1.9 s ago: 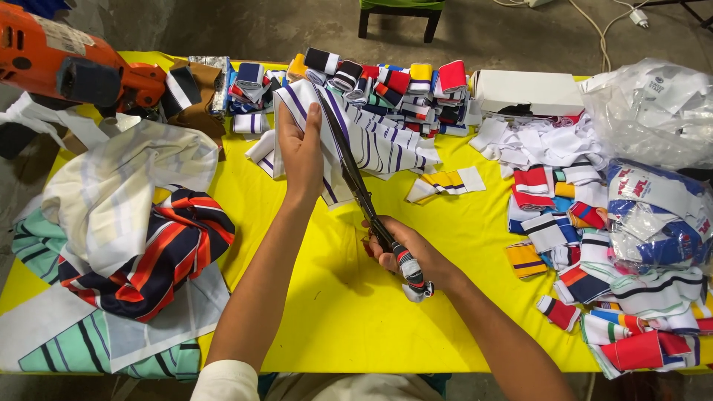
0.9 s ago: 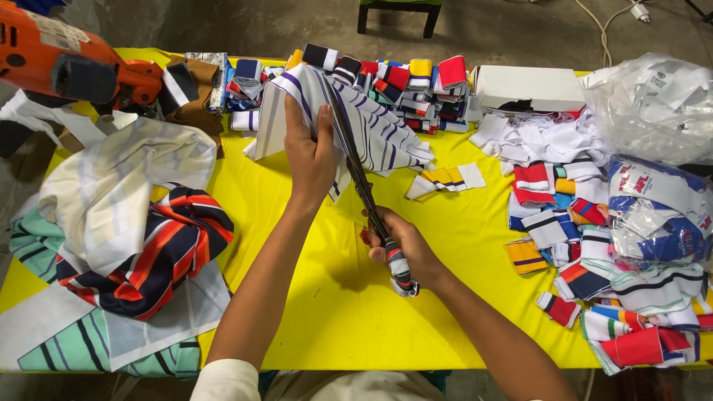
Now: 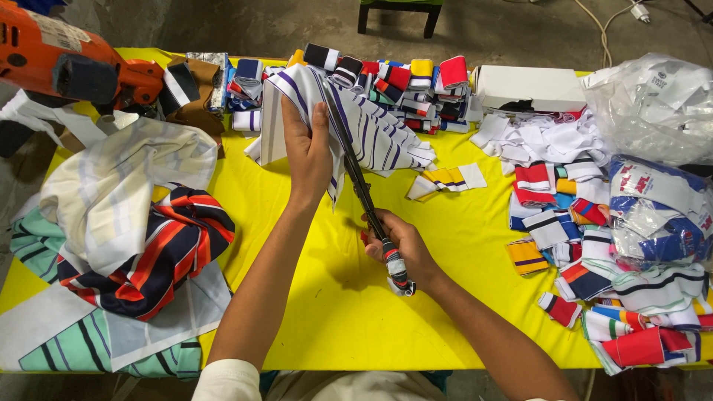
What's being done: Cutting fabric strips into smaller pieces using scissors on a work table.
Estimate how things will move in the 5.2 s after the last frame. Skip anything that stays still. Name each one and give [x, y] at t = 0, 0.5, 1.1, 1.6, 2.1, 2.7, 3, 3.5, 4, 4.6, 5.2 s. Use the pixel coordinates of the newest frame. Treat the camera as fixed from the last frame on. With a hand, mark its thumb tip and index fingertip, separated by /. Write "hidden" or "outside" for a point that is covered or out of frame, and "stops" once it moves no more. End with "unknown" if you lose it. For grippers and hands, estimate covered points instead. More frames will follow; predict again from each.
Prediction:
large black tailor scissors: [362, 189] [362, 189] [360, 188] [361, 188] [360, 188] [359, 189] [359, 189] [359, 190] [403, 234] [383, 255] [383, 255]
white fabric with purple stripes: [345, 125] [346, 122] [343, 122] [344, 120] [343, 121] [343, 120] [345, 121] [347, 122] [344, 134] [345, 143] [355, 150]
left hand: [320, 111]/[289, 81] [314, 112]/[288, 81] [308, 108]/[285, 78] [308, 108]/[285, 79] [308, 106]/[284, 76] [306, 107]/[282, 78] [306, 108]/[283, 80] [308, 109]/[286, 81] [278, 89]/[261, 52] [307, 103]/[302, 77] [309, 133]/[322, 106]
right hand: [365, 242]/[362, 220] [365, 241]/[363, 218] [362, 241]/[362, 219] [363, 240]/[363, 219] [364, 239]/[364, 221] [361, 239]/[363, 222] [360, 239]/[361, 223] [358, 239]/[359, 225] [415, 292]/[417, 239] [406, 235]/[405, 197] [403, 179]/[404, 161]

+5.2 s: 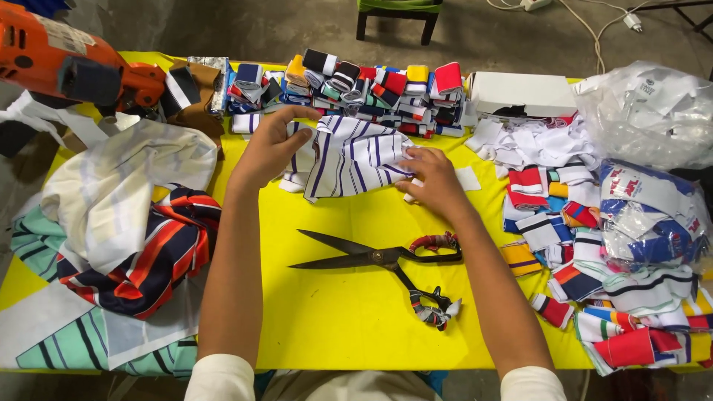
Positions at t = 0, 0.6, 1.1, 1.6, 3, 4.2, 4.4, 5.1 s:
white fabric with purple stripes: [352, 157] [379, 171] [386, 155] [372, 149] [365, 156] [367, 160] [367, 160] [360, 157]
left hand: [308, 140]/[320, 114] [315, 154]/[326, 141] [333, 164]/[346, 157] [329, 167]/[340, 162] [318, 156]/[322, 138] [316, 156]/[319, 138] [314, 155]/[316, 136] [303, 143]/[306, 124]
right hand: [399, 185]/[400, 167] [435, 194]/[442, 177] [473, 175]/[459, 175] [430, 163]/[430, 158] [410, 162]/[404, 156] [386, 176]/[393, 172] [384, 180]/[395, 174] [420, 167]/[413, 152]

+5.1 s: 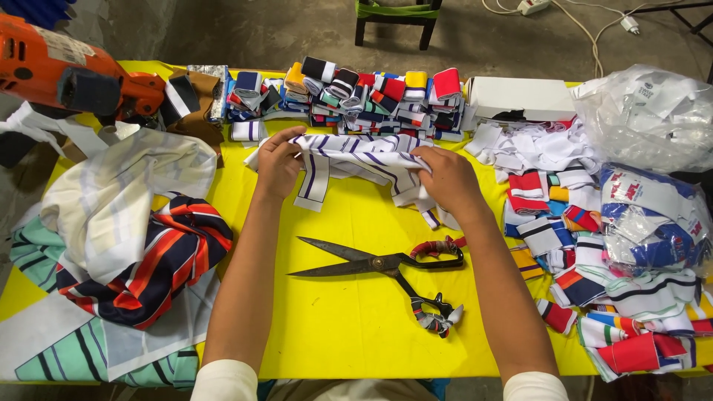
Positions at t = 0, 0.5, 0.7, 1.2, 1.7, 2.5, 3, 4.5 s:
left hand: [301, 146]/[305, 127] [308, 133]/[313, 133] [314, 161]/[298, 154] [295, 121]/[303, 123] [319, 159]/[298, 157] [310, 152]/[303, 144] [323, 165]/[300, 153] [312, 151]/[307, 147]
right hand: [420, 169]/[412, 154] [402, 178]/[405, 157] [413, 177]/[404, 167] [436, 162]/[421, 148] [429, 182]/[430, 153] [433, 158]/[423, 147] [424, 160]/[419, 156] [408, 186]/[404, 171]

